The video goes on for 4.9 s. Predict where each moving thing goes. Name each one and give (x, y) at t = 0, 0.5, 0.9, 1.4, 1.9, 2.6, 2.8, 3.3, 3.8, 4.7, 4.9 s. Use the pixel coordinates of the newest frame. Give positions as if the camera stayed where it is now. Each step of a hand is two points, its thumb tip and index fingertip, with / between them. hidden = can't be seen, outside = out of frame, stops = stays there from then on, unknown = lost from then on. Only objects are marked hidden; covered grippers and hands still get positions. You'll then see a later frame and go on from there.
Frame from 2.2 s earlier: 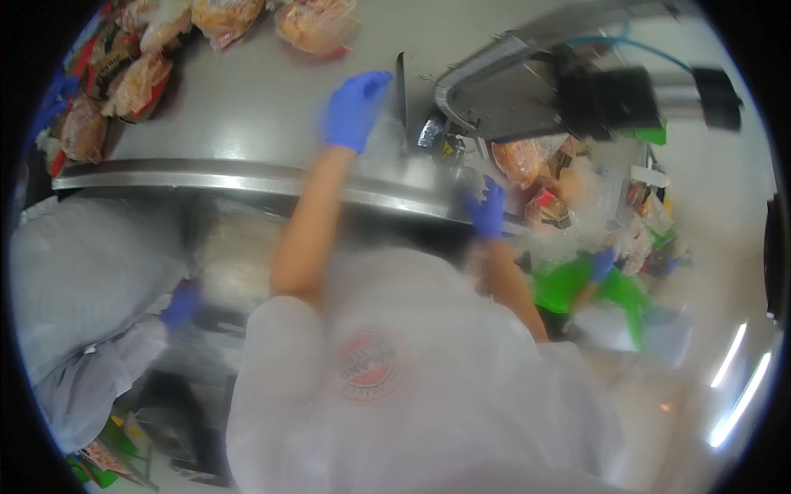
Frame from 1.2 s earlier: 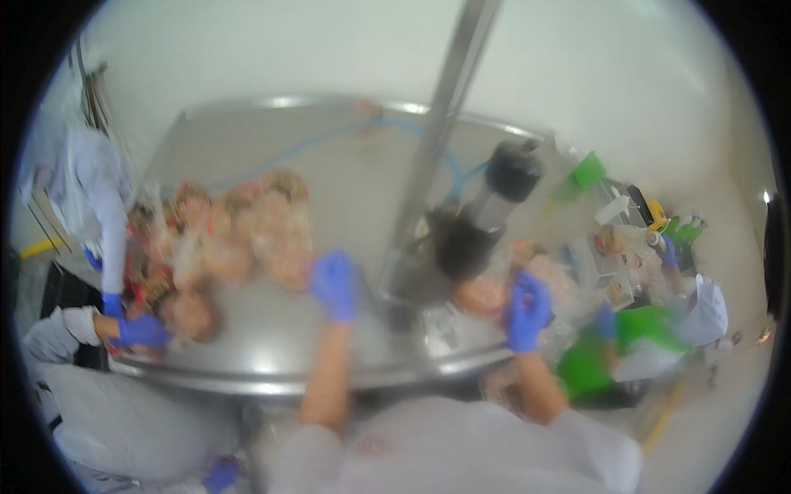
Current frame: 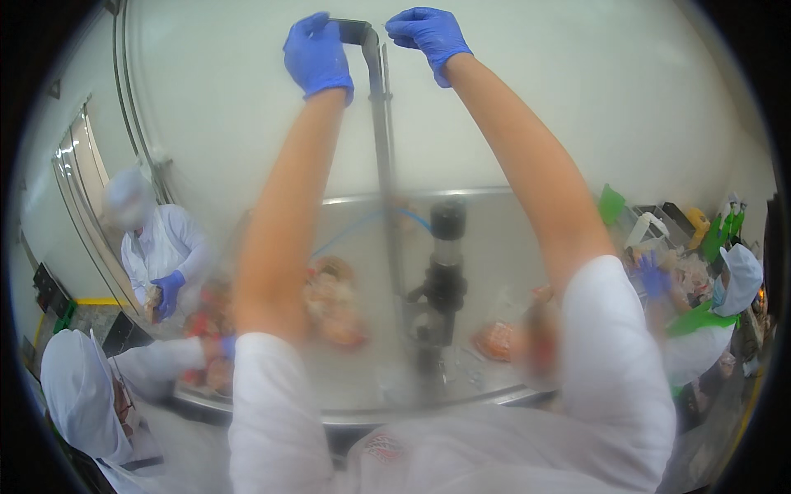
left hand: (339, 24)/(325, 20) (334, 52)/(340, 53) (343, 37)/(345, 50) (359, 31)/(361, 39) (362, 42)/(367, 51) (354, 84)/(357, 86) (347, 96)/(348, 95) (381, 130)/(376, 121) (416, 233)/(410, 220) (415, 313)/(409, 298) (410, 313)/(406, 301)
right hand: (390, 25)/(389, 24) (346, 35)/(344, 33) (348, 37)/(351, 22) (370, 26)/(374, 18) (368, 37)/(375, 22) (352, 54)/(360, 54) (345, 72)/(352, 75) (390, 101)/(395, 100) (451, 182)/(455, 165) (501, 266)/(498, 240) (517, 265)/(512, 243)

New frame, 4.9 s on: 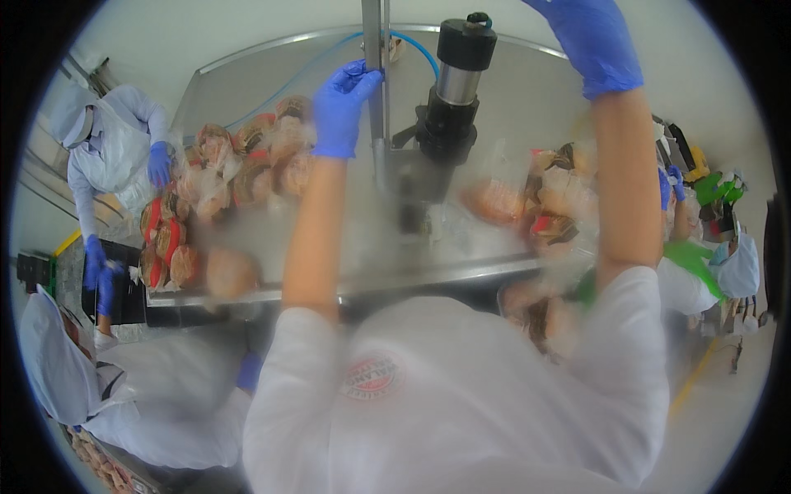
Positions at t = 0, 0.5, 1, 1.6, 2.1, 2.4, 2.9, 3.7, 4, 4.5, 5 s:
long strip of metal clips: hidden hidden (442, 211) (489, 176) (457, 208) (415, 193) (343, 194) (333, 201) (325, 202) (312, 209) (305, 218)
short strip of metal clips: hidden hidden (439, 176) (439, 176) (439, 176) (439, 176) (439, 176) (426, 180) (434, 177) (424, 120) (407, 149)
left hand: (375, 79)/(369, 66) (340, 107)/(334, 99) (309, 119)/(296, 106) (446, 193)/(456, 197) (443, 189)/(453, 193) (401, 165)/(409, 168) (323, 168)/(333, 168) (311, 172)/(319, 174) (304, 177)/(312, 178) (290, 189)/(299, 189) (283, 199)/(293, 198)
right hand: outside (500, 135)/(502, 127) (445, 219)/(449, 208) (492, 174)/(490, 171) (471, 210)/(469, 197) (435, 207)/(435, 197) (430, 211)/(437, 199) (422, 192)/(426, 173) (433, 172)/(434, 169) (421, 125)/(420, 117) (413, 156)/(412, 150)

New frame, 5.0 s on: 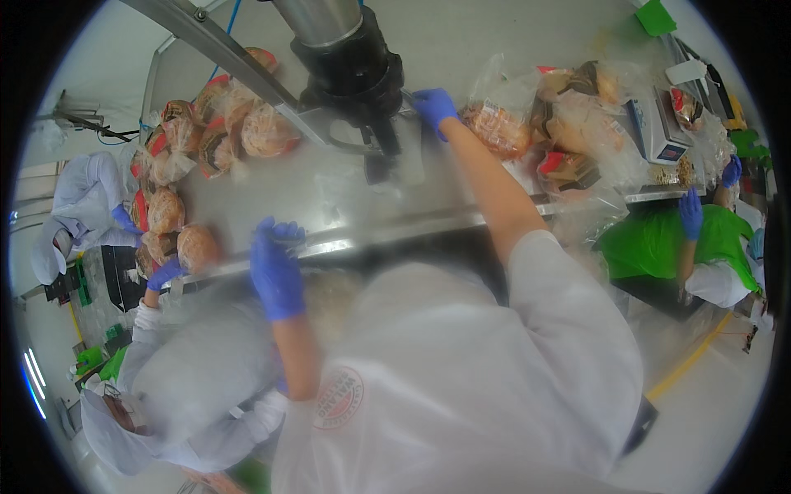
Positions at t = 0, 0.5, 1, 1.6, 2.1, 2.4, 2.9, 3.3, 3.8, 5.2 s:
long strip of metal clips: (289, 243) (117, 174) hidden (205, 55) (227, 85) (188, 112) (64, 132) hidden hidden hidden
left hand: (259, 232)/(272, 219) (135, 167)/(149, 121) unknown
right hand: (418, 103)/(417, 94) (373, 90)/(355, 27) (114, 173)/(119, 65) (181, 84)/(174, 36) (213, 110)/(198, 79) (223, 46)/(198, 19) unknown

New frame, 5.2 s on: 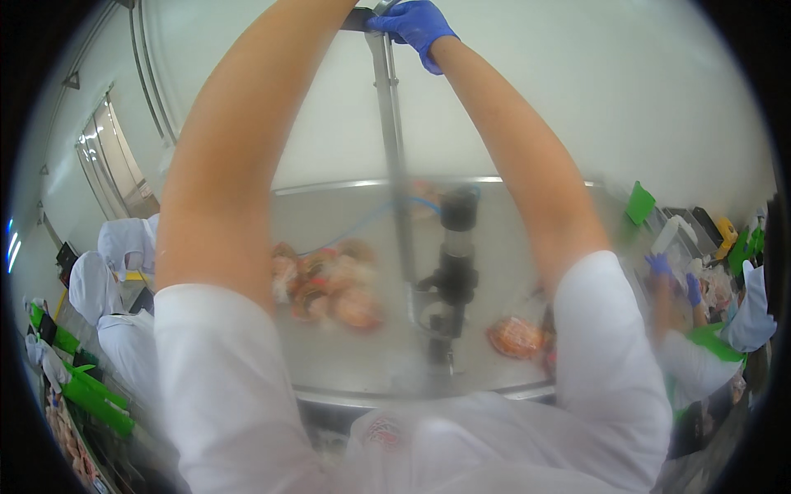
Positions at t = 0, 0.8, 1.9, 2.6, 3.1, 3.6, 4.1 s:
left hand: outside outside outside (404, 3)/(403, 1) outside (390, 6)/(382, 6) (376, 16)/(370, 13)
right hand: (370, 21)/(379, 28) (375, 11)/(376, 11) (375, 16)/(376, 13) (373, 23)/(376, 23) (382, 13)/(383, 16) (374, 17)/(378, 22) (377, 23)/(386, 31)

